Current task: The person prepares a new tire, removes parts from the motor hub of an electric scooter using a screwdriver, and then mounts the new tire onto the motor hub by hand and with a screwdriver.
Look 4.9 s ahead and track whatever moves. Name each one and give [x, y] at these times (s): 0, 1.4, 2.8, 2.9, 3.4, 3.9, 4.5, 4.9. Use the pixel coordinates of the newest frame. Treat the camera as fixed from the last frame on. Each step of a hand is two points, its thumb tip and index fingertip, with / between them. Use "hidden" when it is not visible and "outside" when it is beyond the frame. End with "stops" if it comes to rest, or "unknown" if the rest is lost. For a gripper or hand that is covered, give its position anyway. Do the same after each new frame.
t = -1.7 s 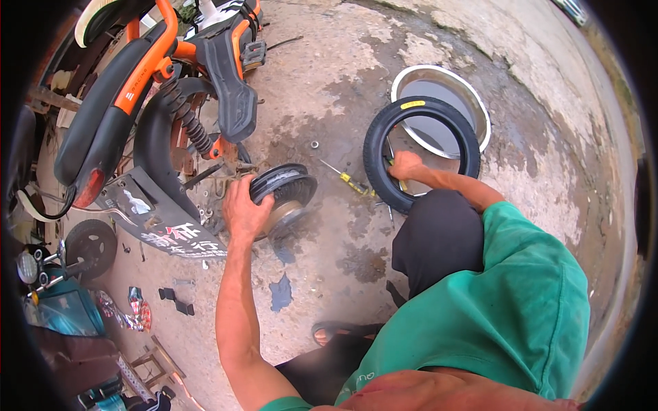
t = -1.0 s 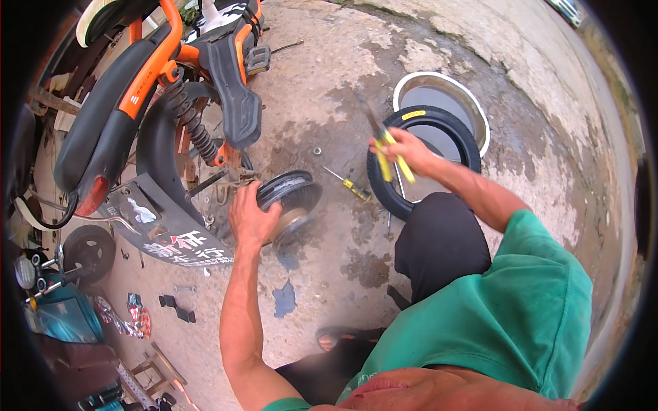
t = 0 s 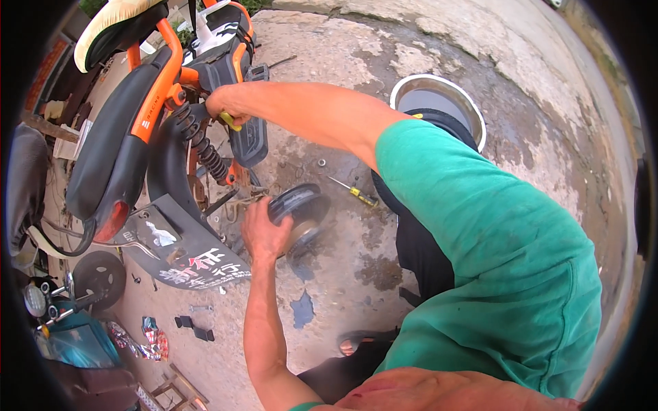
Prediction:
yellow-handled pliers: [226, 119] [215, 135] [205, 95] [202, 100] [202, 103] [205, 96] [204, 102] [200, 108]
black motor hub wheel: [300, 215] [294, 218] [298, 214] [293, 216] [290, 214] [292, 209] [291, 211] [284, 215]
left hand: [286, 217]/[269, 198] [279, 221]/[264, 204] [280, 215]/[265, 197] [275, 217]/[260, 200] [273, 213]/[257, 196] [277, 205]/[261, 189] [273, 205]/[257, 189] [266, 211]/[252, 195]
right hand: [214, 121]/[220, 121] [224, 132]/[214, 125] [196, 119]/[204, 113] [197, 121]/[206, 120] [210, 122]/[215, 128] [226, 118]/[220, 107] [198, 109]/[201, 109] [206, 136]/[214, 133]

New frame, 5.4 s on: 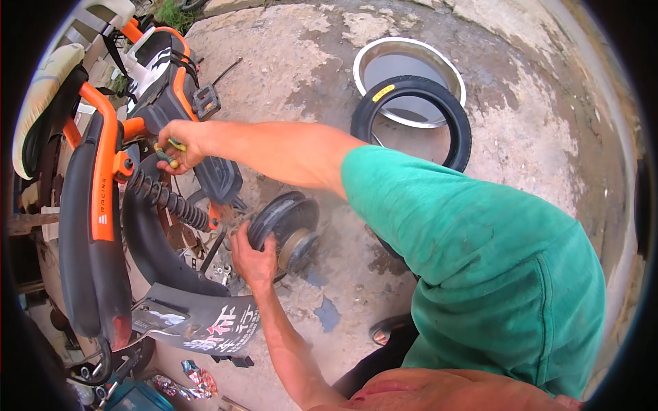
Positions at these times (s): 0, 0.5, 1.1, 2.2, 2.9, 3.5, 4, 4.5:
yellow-handled pliers: [164, 153] [164, 142] [161, 137] [185, 170] [331, 173] [324, 186] [318, 197] [318, 197]
black motor hub wheel: [287, 228] [290, 227] [291, 225] [290, 232] [304, 227] [300, 234] [299, 231] [298, 229]
left hand: [271, 236]/[249, 221] [272, 236]/[251, 221] [271, 235]/[251, 221] [270, 235]/[250, 222] [290, 236]/[266, 220] [290, 248]/[265, 232] stops
right hand: [159, 151]/[161, 152] [166, 131]/[163, 147] [161, 157]/[166, 158] [207, 165]/[210, 170] [295, 161]/[306, 154] [222, 186]/[218, 183] [229, 182]/[221, 181] [233, 182]/[232, 181]

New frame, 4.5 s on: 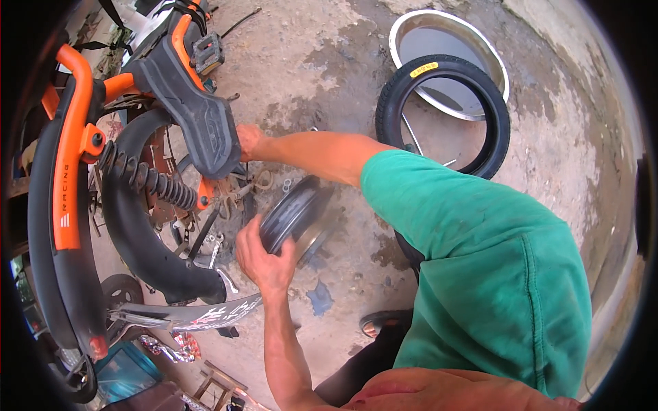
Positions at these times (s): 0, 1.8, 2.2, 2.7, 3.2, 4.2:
left hand: [285, 239]/[259, 215] [293, 228]/[263, 212] [291, 216]/[259, 199] [288, 209]/[256, 190] [285, 234]/[261, 217] [288, 231]/[242, 216]
right hand: [231, 149]/[230, 147] [251, 120]/[252, 114] [254, 108]/[259, 101] [252, 96]/[254, 89] [264, 150]/[269, 149] [347, 163]/[346, 156]

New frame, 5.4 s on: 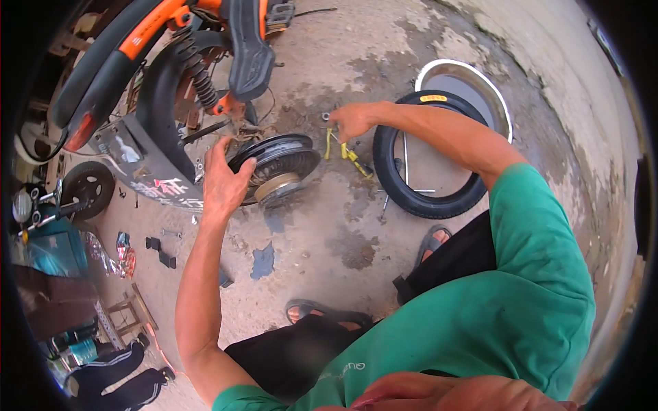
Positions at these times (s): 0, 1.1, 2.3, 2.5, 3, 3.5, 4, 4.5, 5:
black tire with yellow label: [432, 154] [432, 154] [432, 154] [432, 154] [433, 163] [428, 168] [332, 184] [290, 186] [281, 187]
left hand: [250, 164]/[231, 141] [246, 197]/[229, 194] [241, 161]/[236, 166] [228, 166]/[225, 171] [229, 180]/[225, 185] [231, 185]/[228, 190] [223, 178]/[234, 186] [211, 181]/[214, 181] [202, 193]/[221, 186]
right hand: [341, 143]/[334, 128] [311, 156]/[308, 143] [324, 150]/[329, 148] [346, 139]/[344, 128] [393, 136]/[384, 116] [404, 131]/[390, 121] [343, 132]/[339, 113] [293, 140]/[304, 120] [267, 161]/[268, 130]

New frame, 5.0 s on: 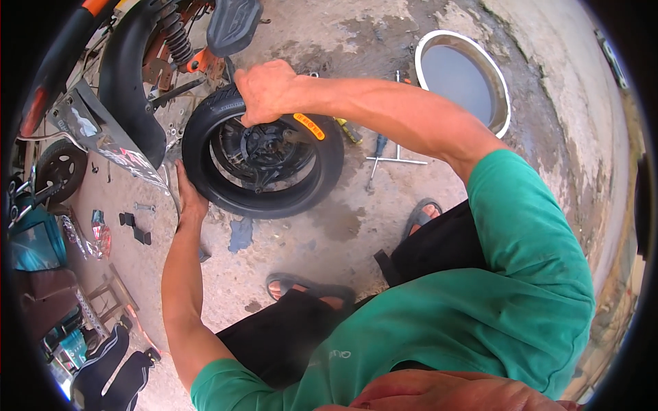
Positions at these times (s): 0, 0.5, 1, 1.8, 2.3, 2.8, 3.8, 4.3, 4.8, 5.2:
black motor hub wheel: [262, 149] [262, 149] [262, 149] [262, 149] [262, 149] [262, 149] [272, 131] [272, 134] [270, 130] [276, 129]
black tire with yellow label: [263, 150] [270, 130] [274, 124] stops
left hand: [175, 160]/[196, 151] [177, 144]/[197, 136] [180, 137]/[194, 135] [179, 139]/[200, 135] [184, 134]/[200, 131] [180, 133]/[200, 132] [177, 143]/[190, 142] [197, 154]/[198, 142] [189, 143]/[203, 136] [193, 133]/[209, 127]
right hand: [249, 120]/[250, 86] [267, 89]/[272, 62] [270, 84]/[278, 60] [265, 68]/[265, 70] [265, 66]/[268, 72] [268, 77]/[282, 70] [268, 84]/[276, 66] [256, 92]/[262, 66] [263, 92]/[262, 67] [269, 86]/[269, 69]

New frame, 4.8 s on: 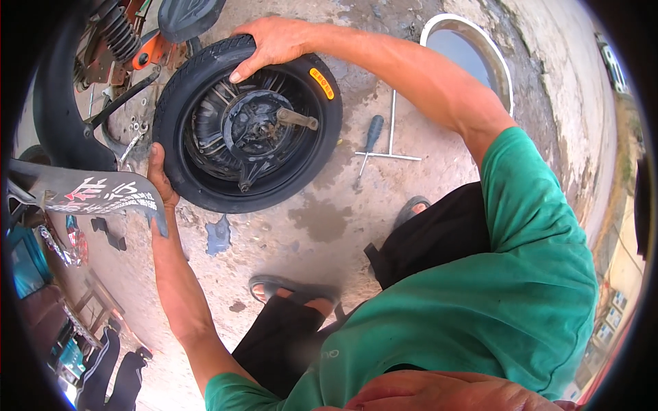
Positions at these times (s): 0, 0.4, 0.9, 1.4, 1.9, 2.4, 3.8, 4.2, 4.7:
black motor hub wheel: [246, 124] [248, 126] [249, 126] [255, 135] [252, 126] [254, 123] [255, 121] [254, 121] [250, 134]
left hand: [152, 146]/[168, 133] [156, 136]/[174, 122] [164, 177]/[184, 152] [151, 143]/[172, 128] [149, 118]/[169, 117] [145, 117]/[168, 113] [178, 206]/[191, 182] [176, 190]/[190, 168] [147, 164]/[170, 153]
right hand: [236, 83]/[236, 49] [244, 75]/[244, 51] [245, 75]/[246, 50] [290, 89]/[287, 68] [297, 72]/[292, 58] [243, 54]/[251, 41] [251, 58]/[256, 53] [253, 52]/[256, 48] [294, 63]/[292, 64]

